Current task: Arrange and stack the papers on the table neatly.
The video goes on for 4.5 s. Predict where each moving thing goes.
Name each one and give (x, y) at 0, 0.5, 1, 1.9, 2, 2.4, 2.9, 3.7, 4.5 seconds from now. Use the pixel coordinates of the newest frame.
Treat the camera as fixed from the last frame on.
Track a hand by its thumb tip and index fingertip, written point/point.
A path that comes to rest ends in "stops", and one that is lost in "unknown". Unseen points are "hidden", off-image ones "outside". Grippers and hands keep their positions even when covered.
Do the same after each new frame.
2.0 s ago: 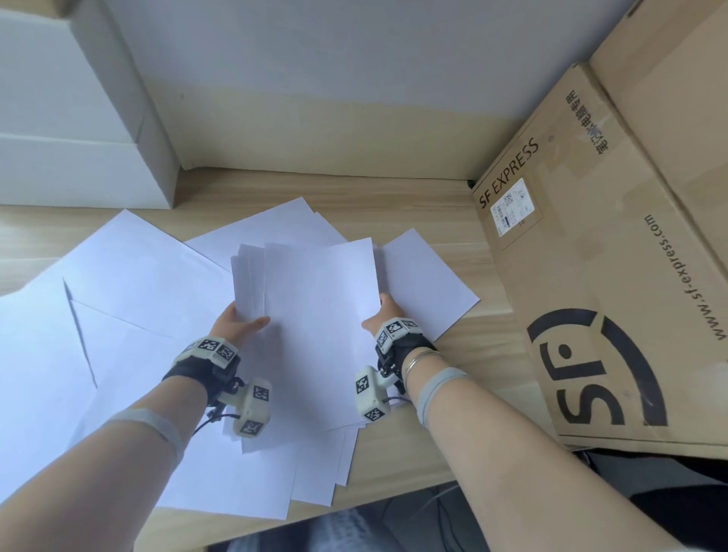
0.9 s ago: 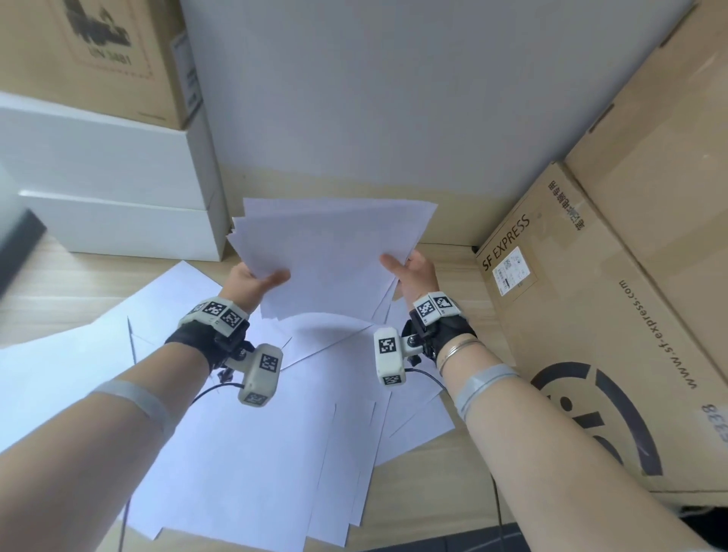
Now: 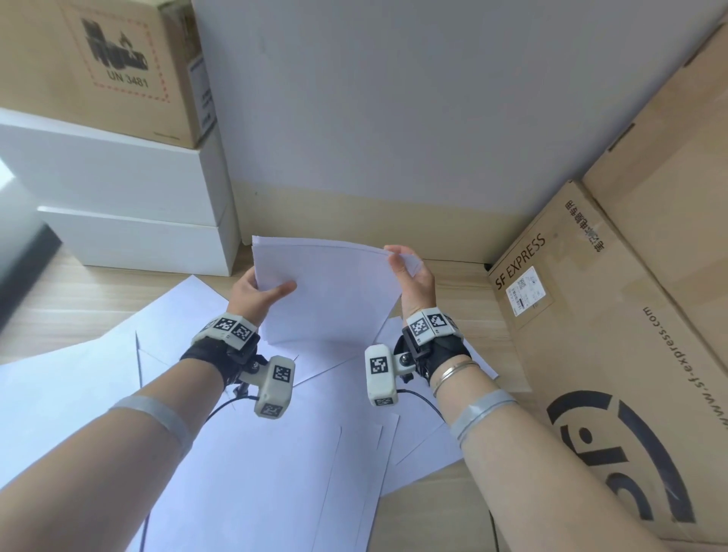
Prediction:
stack of white paper: (328, 290) (326, 289) (322, 287) (326, 306) (325, 306) (331, 308) (313, 317) (200, 374) (187, 386)
left hand: (299, 285)/(288, 266) (290, 273)/(286, 262) (273, 212)/(271, 228) (302, 330)/(292, 316) (302, 330)/(291, 319) (298, 333)/(291, 323) (290, 333)/(281, 331) (154, 402)/(152, 400) (144, 415)/(143, 412)
right hand: (383, 246)/(382, 249) (374, 248)/(388, 237) (358, 287)/(367, 275) (354, 330)/(367, 322) (354, 336)/(368, 329) (351, 336)/(363, 340) (347, 341)/(352, 339) (288, 411)/(280, 398) (294, 423)/(283, 422)

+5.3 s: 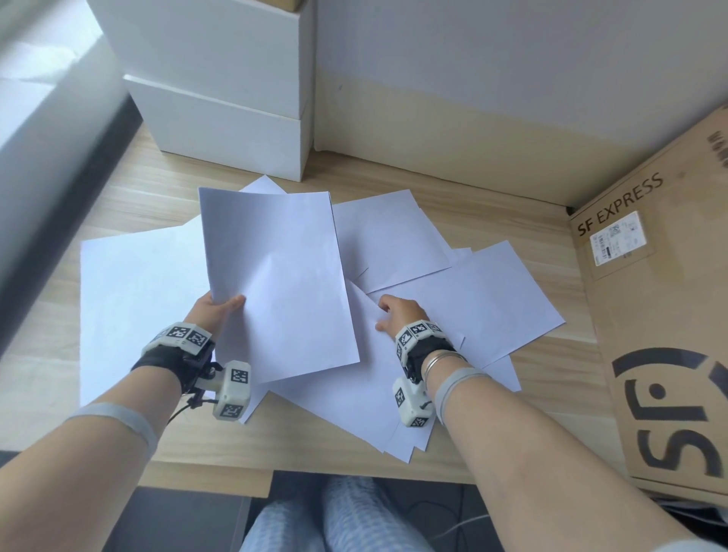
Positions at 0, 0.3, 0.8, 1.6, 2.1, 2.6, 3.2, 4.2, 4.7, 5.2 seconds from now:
stack of white paper: (280, 285) (290, 287) (307, 303) (299, 306) (307, 290) (312, 291) (319, 291) (364, 302) (360, 309) (367, 300)
small bunch of white sheets: (362, 370) (385, 321) (430, 270) (312, 301) hidden hidden hidden hidden hidden hidden
white paper sheet: hidden hidden (393, 401) (393, 401) (393, 401) (393, 401) (402, 359) (499, 315) (405, 306) hidden
left hand: (243, 298)/(239, 296) (251, 298)/(247, 297) (273, 309)/(265, 309) (283, 307)/(268, 310) (272, 304)/(264, 300) (281, 304)/(274, 299) (287, 306)/(280, 300) (333, 308)/(327, 304) (329, 308)/(322, 307) (332, 302)/(325, 299)
right hand: (383, 326)/(385, 318) (427, 302)/(418, 284) (492, 283)/(485, 273) (360, 307)/(358, 290) (394, 309)/(394, 296) (387, 327)/(399, 297) (395, 307)/(403, 306) (566, 319)/(560, 311) (454, 306)/(450, 304) (428, 291)/(426, 292)

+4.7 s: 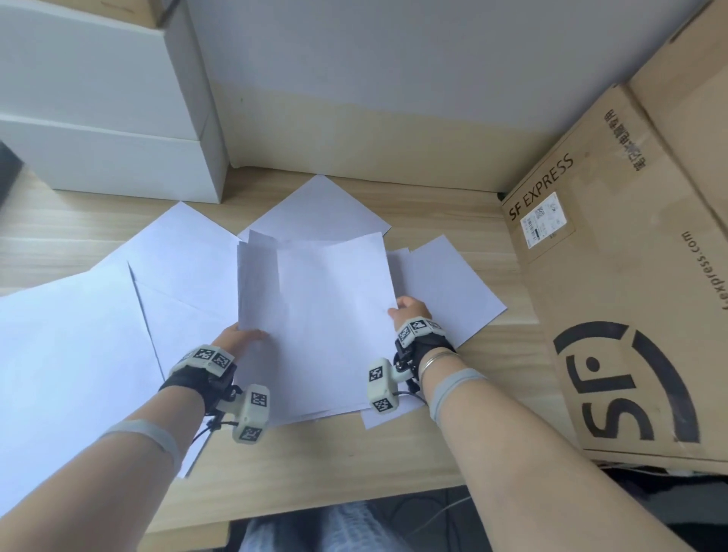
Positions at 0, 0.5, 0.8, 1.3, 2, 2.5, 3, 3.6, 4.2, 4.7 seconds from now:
stack of white paper: (298, 330) (304, 319) (302, 300) (301, 295) (301, 309) (288, 315) (293, 316) (279, 293) (287, 288) (286, 289)
white paper sheet: (453, 287) (453, 287) (453, 287) (431, 303) (428, 324) (379, 302) (307, 320) hidden hidden hidden
white paper sheet: (318, 213) (318, 213) (318, 213) (318, 213) (318, 213) (318, 213) (318, 213) (318, 213) (335, 170) (344, 171)
left hand: (263, 336)/(258, 334) (265, 329)/(259, 326) (266, 311)/(263, 307) (266, 308)/(264, 305) (265, 322)/(259, 317) (257, 324)/(256, 323) (271, 318)/(258, 318) (246, 304)/(240, 299) (254, 301)/(248, 297) (256, 303)/(248, 298)
right hand: (392, 312)/(390, 310) (365, 300)/(364, 301) (397, 288)/(390, 268) (398, 292)/(391, 272) (470, 268)/(460, 269) (433, 267)/(425, 263) (354, 292)/(351, 289) (371, 244)/(377, 234) (357, 237)/(380, 226) (357, 230)/(379, 226)

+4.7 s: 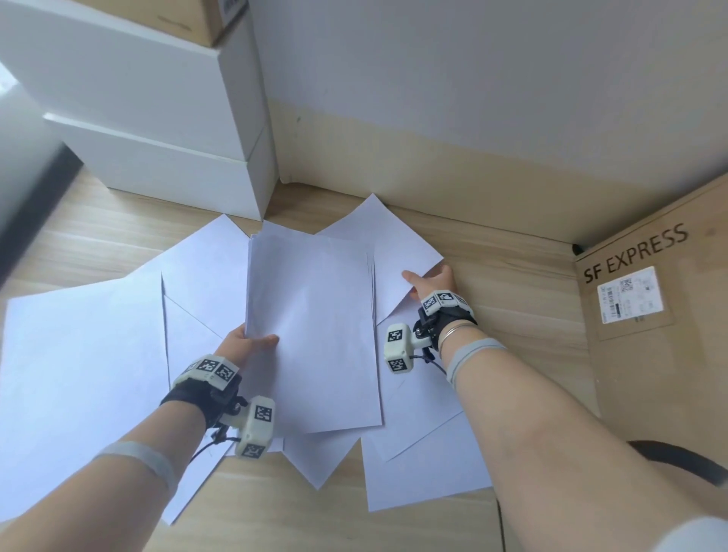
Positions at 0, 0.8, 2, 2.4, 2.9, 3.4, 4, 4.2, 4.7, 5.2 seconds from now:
stack of white paper: (313, 330) (307, 359) (304, 364) (274, 363) (306, 353) (318, 261) (298, 290) (296, 293) (285, 292) (295, 280)
white paper sheet: (392, 248) (440, 318) (416, 325) (340, 367) hidden hidden hidden hidden hidden hidden
left hand: (278, 342)/(272, 333) (271, 368)/(266, 355) (266, 372)/(260, 359) (269, 362)/(261, 355) (269, 365)/(267, 352) (268, 300)/(266, 284) (238, 248)/(235, 226) (178, 173)/(210, 214) (190, 191)/(198, 226) (257, 307)/(250, 287)
right hand: (401, 274)/(427, 271) (493, 296)/(496, 301) (482, 272)/(480, 272) (413, 309)/(414, 319) (357, 333)/(379, 309) (382, 272)/(379, 262) (407, 202)/(383, 214) (399, 212)/(377, 220) (333, 267)/(355, 234) (348, 255)/(364, 255)

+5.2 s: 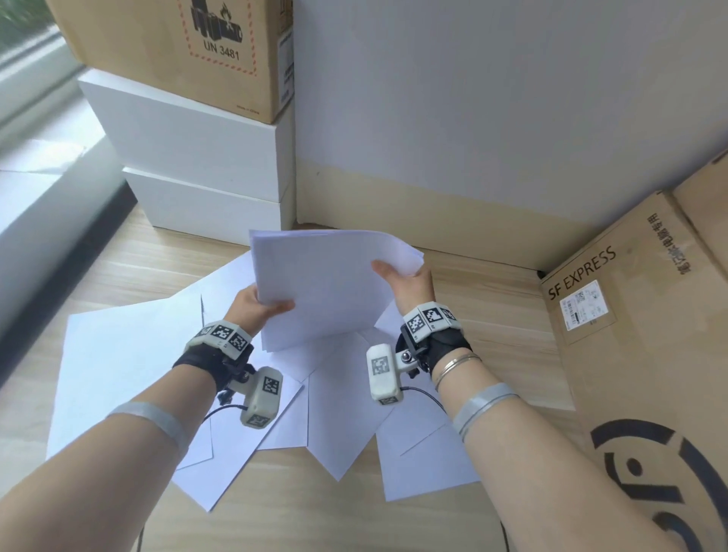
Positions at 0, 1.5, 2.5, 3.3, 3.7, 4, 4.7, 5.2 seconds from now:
stack of white paper: (326, 285) (283, 310) (158, 373) (235, 370) (260, 367) (267, 369) (252, 376) (235, 359)
white paper sheet: (231, 444) (231, 444) (204, 445) (319, 355) (353, 343) (367, 319) (252, 364) hidden
left hand: (293, 309)/(289, 292) (250, 325)/(246, 320) (113, 398)/(111, 394) (197, 383)/(189, 392) (224, 378)/(214, 385) (230, 379)/(216, 385) (242, 371)/(226, 380) (202, 378)/(196, 376)
right hand: (369, 262)/(379, 264) (310, 322)/(326, 322) (249, 379)/(251, 345) (370, 343)/(371, 339) (417, 336)/(415, 333) (432, 331)/(432, 332) (311, 376)/(318, 374) (307, 351)/(320, 328)

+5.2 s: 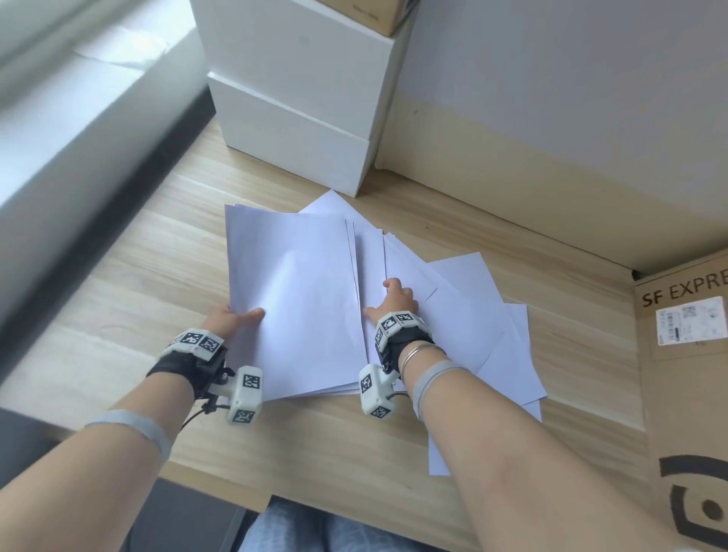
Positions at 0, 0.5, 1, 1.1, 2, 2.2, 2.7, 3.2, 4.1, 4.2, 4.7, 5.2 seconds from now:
stack of white paper: (296, 302) (288, 304) (299, 299) (300, 300) (316, 305) (324, 310) (327, 319) (316, 324) (311, 318) (305, 315) (299, 320) (326, 317)
white paper sheet: (370, 267) (365, 268) hidden hidden hidden hidden hidden hidden (385, 270) (385, 270) (380, 279) hidden
pair of white sheets: (336, 211) (336, 211) (378, 269) (378, 268) (396, 265) (412, 270) (452, 272) (355, 314) hidden hidden hidden hidden
white paper sheet: hidden hidden hidden hidden hidden hidden hidden hidden (444, 308) (444, 308) (444, 308) (422, 323)
left hand: (263, 314)/(256, 310) (256, 314)/(250, 312) (265, 311)/(262, 305) (267, 310)/(260, 305) (283, 316)/(278, 309) (291, 318)/(283, 313) (296, 327)/(285, 319) (300, 316)/(286, 320) (278, 325)/(269, 318) (273, 324)/(263, 318) (267, 329)/(261, 324) (293, 325)/(286, 320)
right hand: (370, 309)/(385, 287) (363, 310)/(389, 264) (395, 273)/(403, 259) (389, 279)/(400, 259) (427, 260)/(425, 263) (456, 264)/(453, 262) (515, 276)/(520, 296) (406, 309)/(422, 324) (387, 310)/(396, 289) (379, 314)/(393, 285) (383, 316)/(410, 266) (450, 305)/(453, 303)

